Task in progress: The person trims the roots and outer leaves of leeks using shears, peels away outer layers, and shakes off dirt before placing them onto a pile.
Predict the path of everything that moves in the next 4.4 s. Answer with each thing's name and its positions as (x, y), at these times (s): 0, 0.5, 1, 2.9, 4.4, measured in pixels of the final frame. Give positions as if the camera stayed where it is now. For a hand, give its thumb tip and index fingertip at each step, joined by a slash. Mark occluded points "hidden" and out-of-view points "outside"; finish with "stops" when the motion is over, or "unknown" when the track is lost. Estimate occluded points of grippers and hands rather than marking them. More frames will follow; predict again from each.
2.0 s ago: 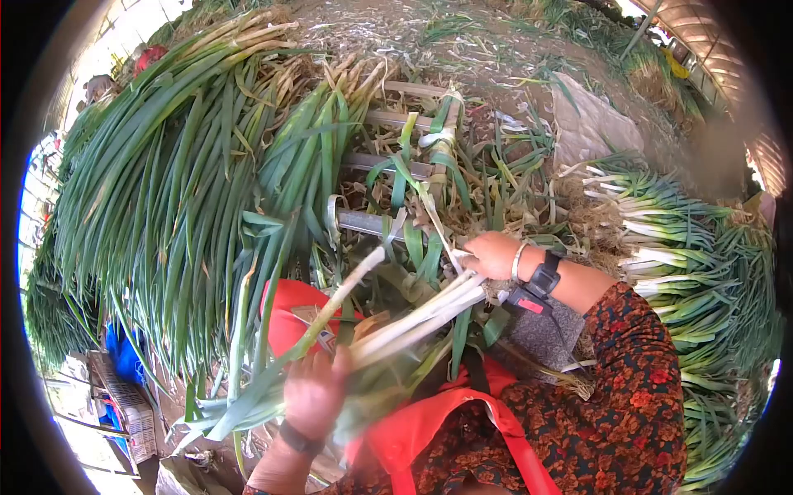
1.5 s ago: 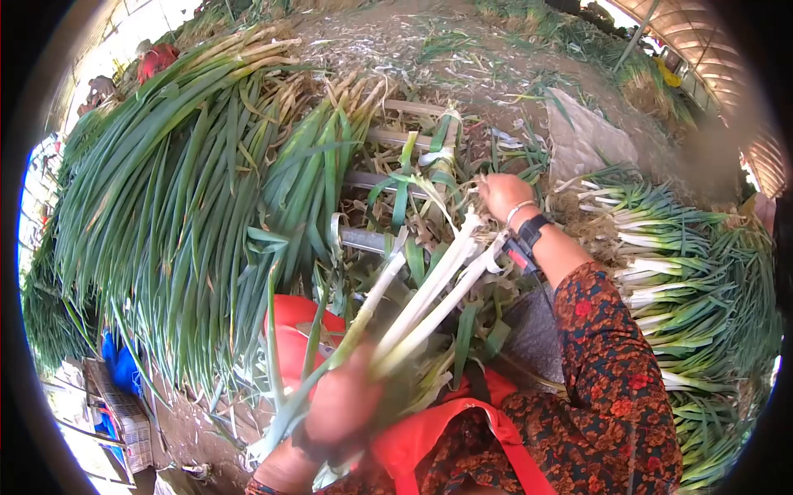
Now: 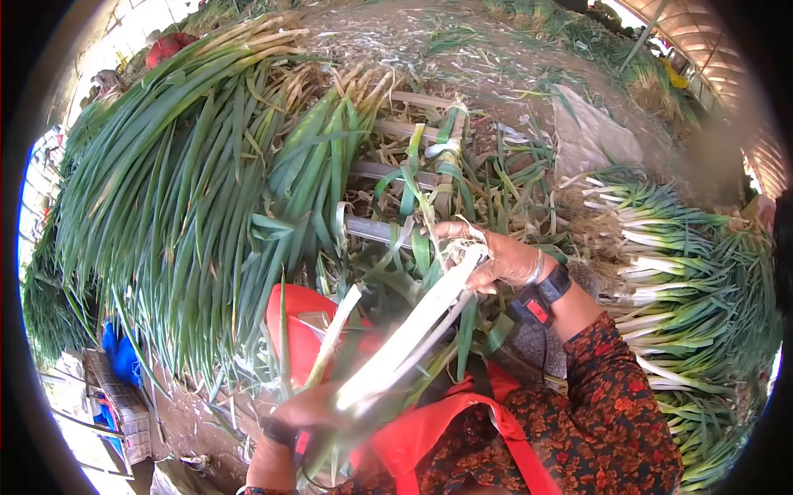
bunch of peeled leeks: (369, 380) (373, 357) (382, 373) (712, 248) hidden
left hand: (356, 426)/(362, 388) (365, 402)/(367, 370) (371, 400)/(368, 369) (305, 325)/(306, 319) (325, 129)/(308, 119)
right hand: (470, 284)/(438, 233) (502, 201)/(501, 196) (462, 276)/(478, 273) (709, 243)/(719, 257) (439, 271)/(448, 244)

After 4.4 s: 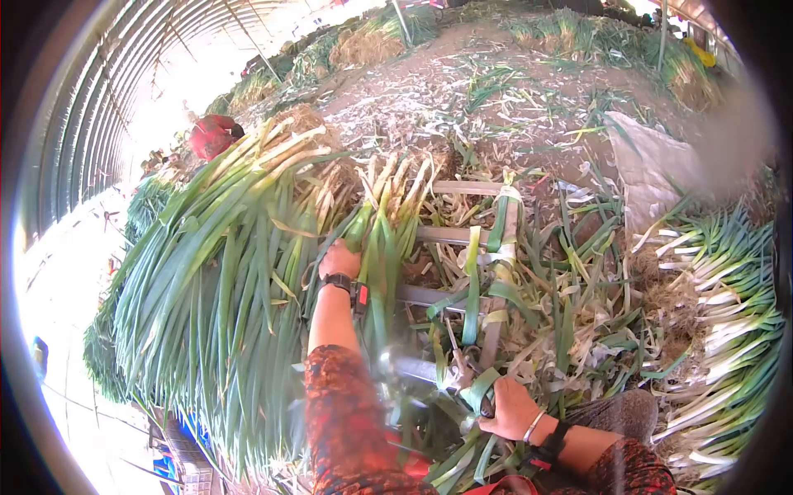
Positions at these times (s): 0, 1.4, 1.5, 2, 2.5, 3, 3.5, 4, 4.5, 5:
metal shears: (463, 369) (457, 461) (453, 461) (442, 392) (438, 439) (442, 416) (449, 402) (493, 381) (500, 355) (495, 367)
thick leek: (353, 238) (409, 410) (407, 411) (403, 410) (402, 407) (403, 413) (394, 432) (412, 457) (418, 443) (418, 443)
slender leek: hidden hidden hidden hidden hidden hidden hidden hidden (386, 296) (400, 387)
left hand: (359, 254)/(340, 242) (422, 430)/(396, 415) (427, 429)/(397, 415) (417, 424)/(397, 411) (407, 417)/(392, 403) (418, 424)/(400, 404) (403, 445)/(391, 419) (411, 471)/(402, 439) (382, 301)/(376, 295) (409, 405)/(396, 392)
right hand: (481, 419)/(493, 389) outside/(481, 475) outside/(476, 474) (459, 432)/(466, 414) (472, 478)/(461, 457) (465, 455)/(463, 433) (476, 435)/(478, 418) (508, 416)/(513, 396) (509, 391)/(507, 367) (502, 400)/(501, 377)

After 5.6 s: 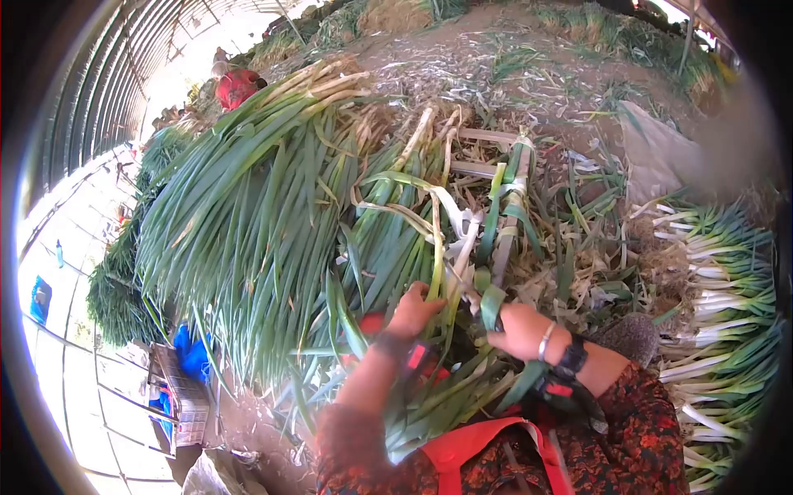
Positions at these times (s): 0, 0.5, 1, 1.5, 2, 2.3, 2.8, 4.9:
metal shears: (473, 298) (467, 285) (473, 286) (491, 285) hidden hidden hidden hidden
thick leek: (447, 312) (447, 312) (447, 312) (447, 312) (449, 298) (456, 294) (477, 334) (483, 420)
slender leek: (434, 291) (430, 290) (427, 287) (429, 284) (422, 287) (412, 289) (438, 315) (437, 377)
left hand: (441, 302)/(426, 290) (437, 302)/(426, 292) (433, 301)/(424, 293) (437, 301)/(422, 289) (422, 305)/(411, 290) (425, 308)/(416, 296) (435, 357)/(427, 343) (409, 411)/(420, 388)
right hand: (491, 335)/(493, 323) (486, 318)/(491, 305) (495, 330)/(499, 308) (503, 315)/(507, 300) (489, 324)/(500, 307) (495, 314)/(509, 299) (500, 254)/(511, 229) (625, 209)/(627, 211)

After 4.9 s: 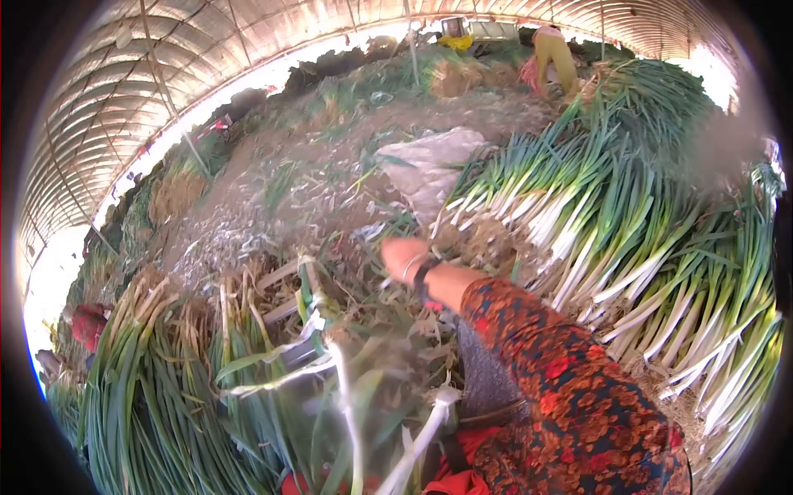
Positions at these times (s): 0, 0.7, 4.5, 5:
thick leek: (396, 480) (377, 482) hidden hidden
right hand: (390, 254)/(394, 253) (361, 328)/(365, 329) unknown

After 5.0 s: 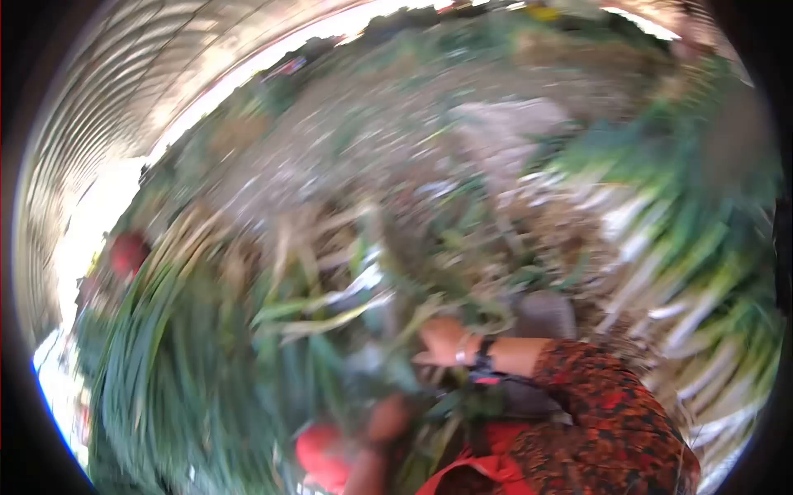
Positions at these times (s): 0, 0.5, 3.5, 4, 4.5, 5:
left hand: (412, 406)/(409, 400) (317, 335)/(313, 331) unknown
right hand: (423, 357)/(430, 339) (414, 391)/(403, 375) unknown

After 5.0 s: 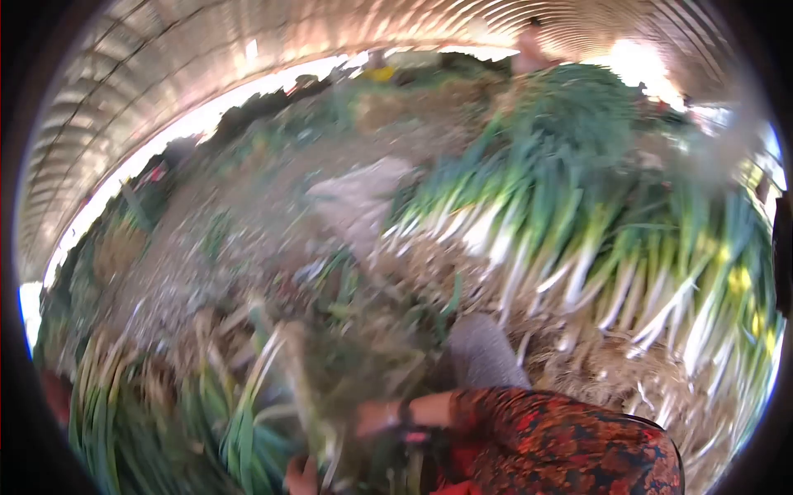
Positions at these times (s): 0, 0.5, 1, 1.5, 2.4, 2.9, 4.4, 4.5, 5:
metal shears: hidden (333, 416) (346, 439) (327, 409) (349, 464) (314, 437) (334, 406) (320, 389) (368, 432)
bunch of unpeeled leeks: (316, 439) (311, 439) (305, 451) (313, 450) (301, 448) (284, 445) (304, 438) stops
left hand: (312, 456)/(305, 450) (313, 461)/(309, 455) (305, 465)/(290, 463) (327, 470)/(319, 466) (299, 464)/(274, 453) (300, 468)/(273, 453) (327, 438)/(316, 440) (328, 438)/(315, 439) (319, 436)/(309, 436)
right hand: (357, 434)/(360, 425) (341, 430)/(347, 421) (375, 450)/(372, 438) (345, 425)/(351, 414) (371, 469)/(369, 453) (335, 446)/(334, 431) (353, 417)/(359, 404) (336, 402)/(344, 390) (389, 439)/(387, 424)

